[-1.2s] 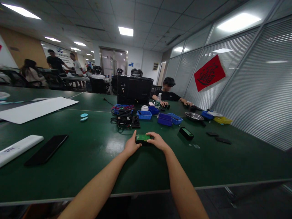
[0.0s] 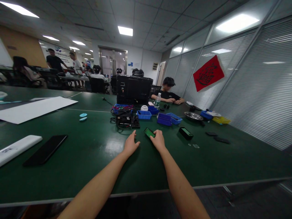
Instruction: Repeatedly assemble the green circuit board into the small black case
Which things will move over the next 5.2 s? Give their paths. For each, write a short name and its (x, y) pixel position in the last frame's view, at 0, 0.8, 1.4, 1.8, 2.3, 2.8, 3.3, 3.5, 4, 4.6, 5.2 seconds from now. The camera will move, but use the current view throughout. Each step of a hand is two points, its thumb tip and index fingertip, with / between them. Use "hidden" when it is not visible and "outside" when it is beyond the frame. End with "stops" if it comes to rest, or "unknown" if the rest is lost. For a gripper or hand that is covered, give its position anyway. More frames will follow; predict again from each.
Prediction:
small black case: (149, 134) (139, 136) (135, 135) (132, 136) (105, 134) (78, 132) (84, 132) (89, 132) (103, 133) (123, 134) (139, 139)
left hand: (139, 142)/(136, 130) (136, 142)/(136, 131) (139, 140)/(133, 130) (133, 141)/(128, 130) (107, 138)/(99, 129) (83, 133)/(71, 131) (88, 134)/(80, 132) (92, 134)/(86, 132) (105, 136)/(99, 130) (124, 138)/(120, 131) (140, 148)/(138, 133)
right hand: (151, 136)/(153, 133) (139, 143)/(140, 135) (140, 137)/(138, 136) (146, 137)/(144, 136) (145, 138)/(143, 137) (145, 138)/(143, 137) (145, 138)/(143, 137) (145, 138)/(143, 137) (145, 139)/(142, 137) (144, 139)/(142, 137) (142, 135)/(143, 133)

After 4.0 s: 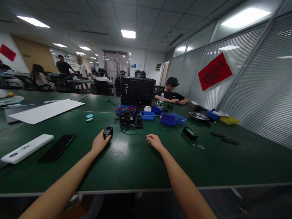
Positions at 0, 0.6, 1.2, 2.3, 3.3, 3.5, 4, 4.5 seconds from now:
small black case: (108, 133) (127, 134) (143, 139) (162, 132) (156, 132) (153, 133) (150, 137) (150, 137)
left hand: (110, 135)/(105, 130) (128, 138)/(124, 131) (144, 148)/(141, 133) (144, 149)/(146, 143) stops
right hand: (148, 139)/(146, 137) (148, 139)/(146, 137) (145, 135)/(146, 133) (162, 135)/(166, 134) (155, 135)/(159, 130) (153, 135)/(156, 131) (163, 134)/(168, 130) (170, 132)/(168, 133)

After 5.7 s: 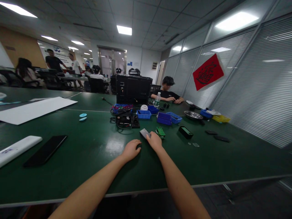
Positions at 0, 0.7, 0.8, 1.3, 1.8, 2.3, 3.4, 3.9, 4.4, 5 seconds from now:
small black case: (145, 134) (144, 141) (144, 141) (143, 140) (143, 140) (143, 141) (143, 142) (143, 139) (140, 137) (134, 137)
green circuit board: (160, 132) (160, 132) (159, 130) (156, 132) (146, 131) (144, 136) (143, 138) (144, 137) (141, 135) (134, 135)
left hand: (140, 148)/(143, 143) (141, 146)/(138, 134) (141, 146)/(138, 134) (140, 145)/(139, 137) (140, 145)/(138, 135) (140, 145)/(137, 130) (140, 144)/(136, 132) (138, 143)/(135, 131) (141, 142)/(135, 132) (135, 141)/(130, 132)
right hand: (146, 135)/(149, 136) (155, 129)/(156, 130) (159, 130)/(163, 129) (157, 135)/(158, 132) (151, 138)/(149, 130) (150, 140)/(147, 134) (148, 142)/(146, 136) (146, 142)/(146, 134) (144, 135)/(142, 137) (146, 138)/(144, 137)

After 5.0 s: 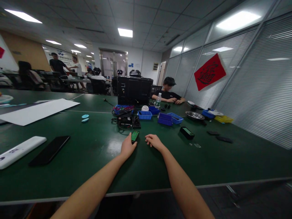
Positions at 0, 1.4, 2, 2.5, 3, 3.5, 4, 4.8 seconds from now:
small black case: (135, 137) (86, 132) (95, 133) (118, 137) (139, 139) (146, 136) (157, 133) (160, 133)
green circuit board: (135, 136) (85, 131) (94, 132) (117, 136) (139, 137) (147, 135) (157, 132) hidden
left hand: (136, 142)/(131, 133) (89, 133)/(78, 131) (97, 135)/(90, 132) (118, 141)/(113, 135) (141, 144)/(134, 133) (149, 152)/(143, 136) (143, 146)/(140, 135) (143, 146)/(140, 136)
right hand: (147, 139)/(145, 138) (147, 139)/(145, 138) (147, 139)/(145, 138) (146, 140)/(144, 138) (146, 139)/(144, 138) (144, 136)/(149, 130) (156, 135)/(161, 132) (163, 132)/(167, 134)

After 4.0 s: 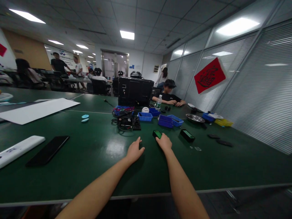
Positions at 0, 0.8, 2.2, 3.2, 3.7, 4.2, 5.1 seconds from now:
small black case: (157, 135) (161, 136) (175, 130) (150, 142) (151, 140) (149, 142) (145, 143)
green circuit board: (157, 134) hidden (171, 135) stops
left hand: (143, 148)/(140, 137) (143, 148)/(141, 138) (143, 148)/(142, 138) (144, 149)/(143, 139) (144, 148)/(143, 139) (143, 146)/(140, 135) (149, 150)/(143, 134)
right hand: (157, 137)/(161, 135) (163, 134)/(167, 137) (174, 132)/(179, 133) (157, 134)/(158, 140) (152, 138)/(152, 139) (152, 140)/(152, 143) (172, 135)/(175, 137)

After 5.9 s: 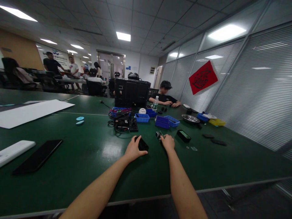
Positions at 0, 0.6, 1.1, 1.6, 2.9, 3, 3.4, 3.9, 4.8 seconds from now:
small black case: (142, 144) (141, 144) (145, 147) (144, 146) (144, 146) (144, 146) (145, 146) (144, 143) (147, 137)
green circuit board: (159, 136) (155, 136) (156, 136) (148, 132) (145, 140) (145, 140) (145, 142) (144, 141) hidden
right hand: (161, 136)/(164, 137) (155, 138)/(160, 136) (158, 139)/(160, 136) (151, 136)/(151, 132) (149, 143)/(147, 138) (149, 143)/(147, 138) (149, 146)/(147, 140) (147, 146)/(148, 140) (150, 141)/(151, 136)

